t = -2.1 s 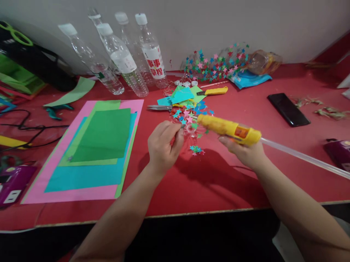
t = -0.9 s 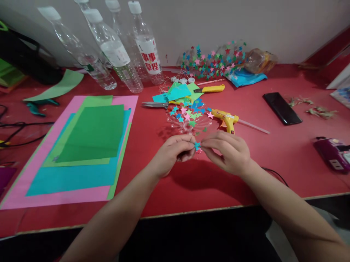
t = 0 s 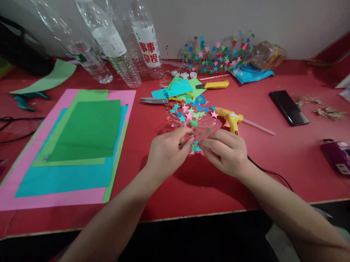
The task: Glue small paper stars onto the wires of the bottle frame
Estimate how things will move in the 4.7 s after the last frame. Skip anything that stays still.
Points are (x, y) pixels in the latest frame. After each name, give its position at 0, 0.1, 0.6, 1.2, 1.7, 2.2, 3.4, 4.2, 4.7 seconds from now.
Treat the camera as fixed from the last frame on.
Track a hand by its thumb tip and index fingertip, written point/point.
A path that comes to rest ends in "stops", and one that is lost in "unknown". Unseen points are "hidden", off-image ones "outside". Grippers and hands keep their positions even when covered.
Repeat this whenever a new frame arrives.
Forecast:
left hand: (190, 138)/(192, 136) (191, 138)/(193, 137) (189, 140)/(197, 137) (193, 141)/(199, 138) (194, 140)/(199, 136) (194, 141)/(199, 137) (197, 142)/(197, 138) stops
right hand: (203, 145)/(200, 148) (203, 144)/(199, 147) (202, 142)/(198, 145) (202, 140)/(199, 143) stops

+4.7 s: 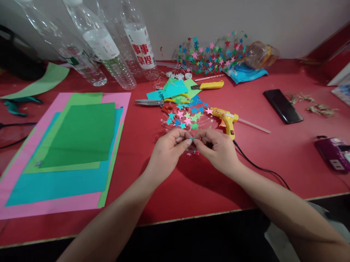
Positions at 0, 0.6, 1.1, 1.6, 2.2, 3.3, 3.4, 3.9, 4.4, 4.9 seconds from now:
small blue paper star: (192, 138) (193, 138) (191, 136) (190, 135) (185, 133) hidden hidden hidden hidden hidden
left hand: (194, 140)/(192, 140) (189, 140)/(190, 138) (189, 138)/(189, 138) (187, 136)/(188, 137) (181, 133)/(183, 129) (167, 126)/(170, 134) (167, 129)/(170, 132) (163, 127)/(166, 127) (165, 128)/(163, 127) (168, 129)/(162, 119)
right hand: (197, 140)/(196, 143) (196, 140)/(196, 142) (196, 138)/(191, 135) (195, 138)/(191, 133) (211, 130)/(205, 126) (211, 131)/(204, 130) (206, 137)/(199, 135) (207, 140)/(199, 139) (209, 139)/(199, 136) (208, 137)/(200, 135)

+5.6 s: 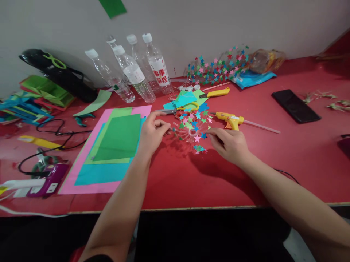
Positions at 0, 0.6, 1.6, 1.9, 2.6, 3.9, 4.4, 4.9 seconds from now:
small green paper star: hidden hidden hidden hidden (196, 149) (175, 122) (183, 120) (175, 118)
left hand: (171, 125)/(167, 116) (162, 121)/(160, 126) (169, 125)/(163, 138) (166, 126)/(160, 122) (193, 148)/(192, 156) (177, 125)/(175, 126) (185, 122)/(183, 123) (178, 121)/(175, 122)
right hand: (212, 135)/(206, 134) (216, 132)/(210, 132) (207, 151)/(208, 153) (201, 152)/(206, 151) (203, 151)/(200, 151) (204, 142)/(196, 134) (212, 129)/(203, 122) (233, 115)/(236, 118)

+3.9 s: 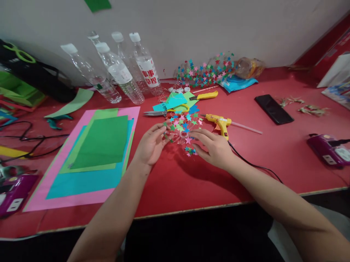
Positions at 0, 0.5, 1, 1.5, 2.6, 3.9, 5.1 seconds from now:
yellow hot glue gun: (220, 123) (220, 123) (220, 125) (223, 112) (209, 133) (210, 133) (222, 122)
small green paper star: (166, 125) (174, 122) (166, 121) (170, 118) (174, 126) (174, 126) (188, 141)
left hand: (167, 128)/(166, 128) (176, 125)/(173, 125) (168, 124)/(166, 125) (170, 120)/(172, 124) (171, 131)/(174, 135) (171, 130)/(173, 135) (186, 142)/(185, 150)
right hand: (195, 145)/(187, 137) (202, 131)/(194, 124) (221, 118)/(225, 121) (223, 114)/(226, 120) (200, 142)/(200, 144) (200, 142)/(199, 144) (220, 122)/(230, 129)

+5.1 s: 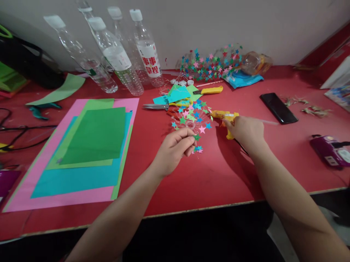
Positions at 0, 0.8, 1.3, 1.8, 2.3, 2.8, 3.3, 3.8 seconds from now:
left hand: (194, 139)/(193, 147) (188, 135)/(191, 130) (187, 135)/(192, 133) (188, 135)/(193, 134) (190, 134)/(193, 135) (192, 135)/(193, 135) (192, 133)/(192, 134) (190, 131)/(188, 133)
right hand: (226, 119)/(235, 126) (206, 140)/(204, 142) (198, 137)/(196, 140) (198, 137)/(197, 140) (199, 134)/(199, 139) (199, 135)/(199, 139) (201, 134)/(199, 137) (205, 132)/(202, 136)

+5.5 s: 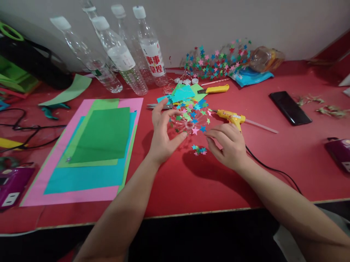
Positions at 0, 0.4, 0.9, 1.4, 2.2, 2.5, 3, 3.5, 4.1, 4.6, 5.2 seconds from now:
small blue paper star: hidden hidden hidden hidden hidden hidden hidden (205, 145) (207, 144) (203, 143) (185, 124)
left hand: (185, 131)/(182, 117) (187, 132)/(185, 120) (166, 114)/(170, 108) (156, 110)/(164, 114) (174, 120)/(176, 115) (172, 120)/(173, 114) (192, 140)/(194, 143) (203, 144)/(201, 150) (206, 143)/(205, 151) (203, 144)/(203, 148) (186, 128)/(184, 131)
right hand: (210, 138)/(205, 137) (213, 135)/(206, 134) (208, 140)/(202, 130) (209, 134)/(208, 123) (215, 129)/(209, 117) (219, 128)/(212, 117) (205, 154)/(206, 152) (209, 146)/(208, 148) (210, 144)/(210, 148) (217, 132)/(217, 135) (236, 113)/(239, 120)

